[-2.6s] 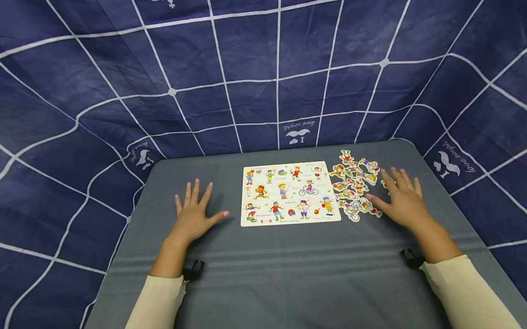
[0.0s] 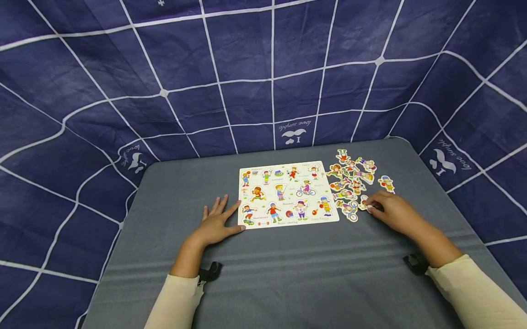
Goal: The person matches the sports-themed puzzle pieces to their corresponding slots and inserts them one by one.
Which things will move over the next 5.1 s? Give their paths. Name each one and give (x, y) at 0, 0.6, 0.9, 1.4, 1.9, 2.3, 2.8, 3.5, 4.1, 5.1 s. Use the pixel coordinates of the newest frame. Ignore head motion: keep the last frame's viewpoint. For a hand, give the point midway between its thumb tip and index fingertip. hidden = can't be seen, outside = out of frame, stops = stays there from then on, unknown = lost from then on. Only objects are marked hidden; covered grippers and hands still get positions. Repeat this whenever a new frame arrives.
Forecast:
racket player puzzle piece: (367, 204) (362, 202) (356, 199) (348, 193) (337, 186) (329, 179) (325, 176) (315, 173) stops
right hand: (368, 208) (361, 204) (356, 200) (347, 194) (338, 186) (331, 181) (323, 175) (315, 171) (312, 172) (317, 169)

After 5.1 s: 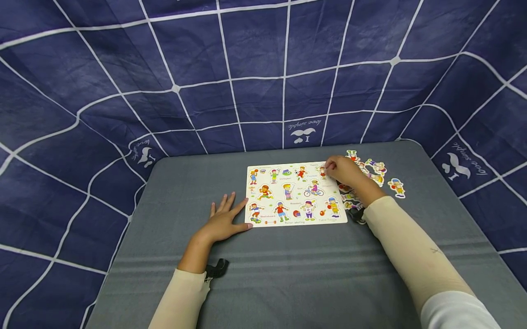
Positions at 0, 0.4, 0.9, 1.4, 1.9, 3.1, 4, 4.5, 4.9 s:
green-shirted child puzzle piece: hidden (354, 196) (354, 196) (354, 196) (354, 196) (351, 196) (352, 193) (348, 191) (337, 188)
right hand: (326, 169) (332, 165) (340, 163) (348, 170) (357, 183) (353, 197) (355, 194) (348, 190) (337, 186)

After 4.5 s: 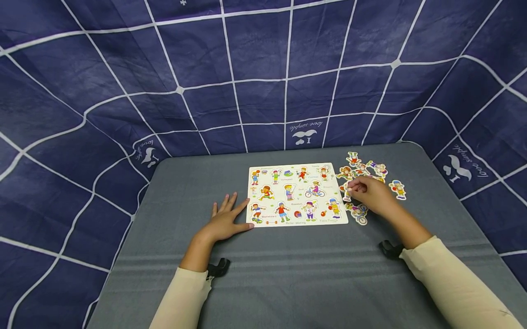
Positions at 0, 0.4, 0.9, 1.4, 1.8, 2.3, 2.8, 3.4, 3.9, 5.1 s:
green-shirted child puzzle piece: (348, 192) (338, 188) (323, 183) (307, 179) (297, 176) (287, 174) (278, 174) stops
right hand: (349, 191) (337, 187) (324, 181) (306, 176) (296, 174) (285, 173) (277, 173) (274, 176) (273, 176) (275, 170)

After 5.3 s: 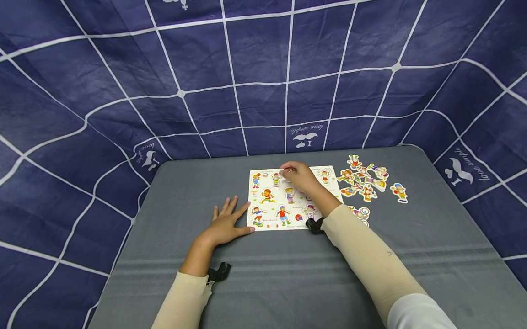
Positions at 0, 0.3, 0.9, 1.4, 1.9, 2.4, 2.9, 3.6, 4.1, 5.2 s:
right hand: (278, 171) (282, 168) (296, 167) (313, 169) (330, 174) (348, 185) (356, 202) (359, 218) (360, 217) (354, 207)

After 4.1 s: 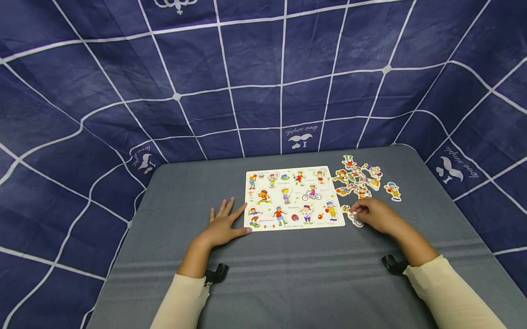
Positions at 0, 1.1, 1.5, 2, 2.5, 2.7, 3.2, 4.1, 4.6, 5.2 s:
cyclist puzzle piece: (353, 215) (348, 206) (342, 202) (331, 198) (321, 194) (318, 194) (313, 192) stops
right hand: (355, 216) (349, 206) (343, 203) (332, 199) (323, 194) (319, 193) (312, 192) (310, 194) (310, 194) (311, 190)

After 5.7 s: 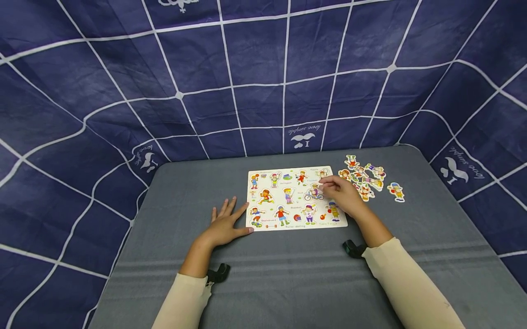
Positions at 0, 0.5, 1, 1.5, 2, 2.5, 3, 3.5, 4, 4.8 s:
orange-haired child puzzle piece: (365, 192) (365, 192) (365, 192) (365, 192) (365, 192) (363, 191) (363, 191) (361, 189) (357, 187) (338, 184)
right hand: (320, 186) (331, 184) (346, 184) (361, 186) (363, 192) (364, 194) (365, 192) (362, 190) (358, 187) (338, 180)

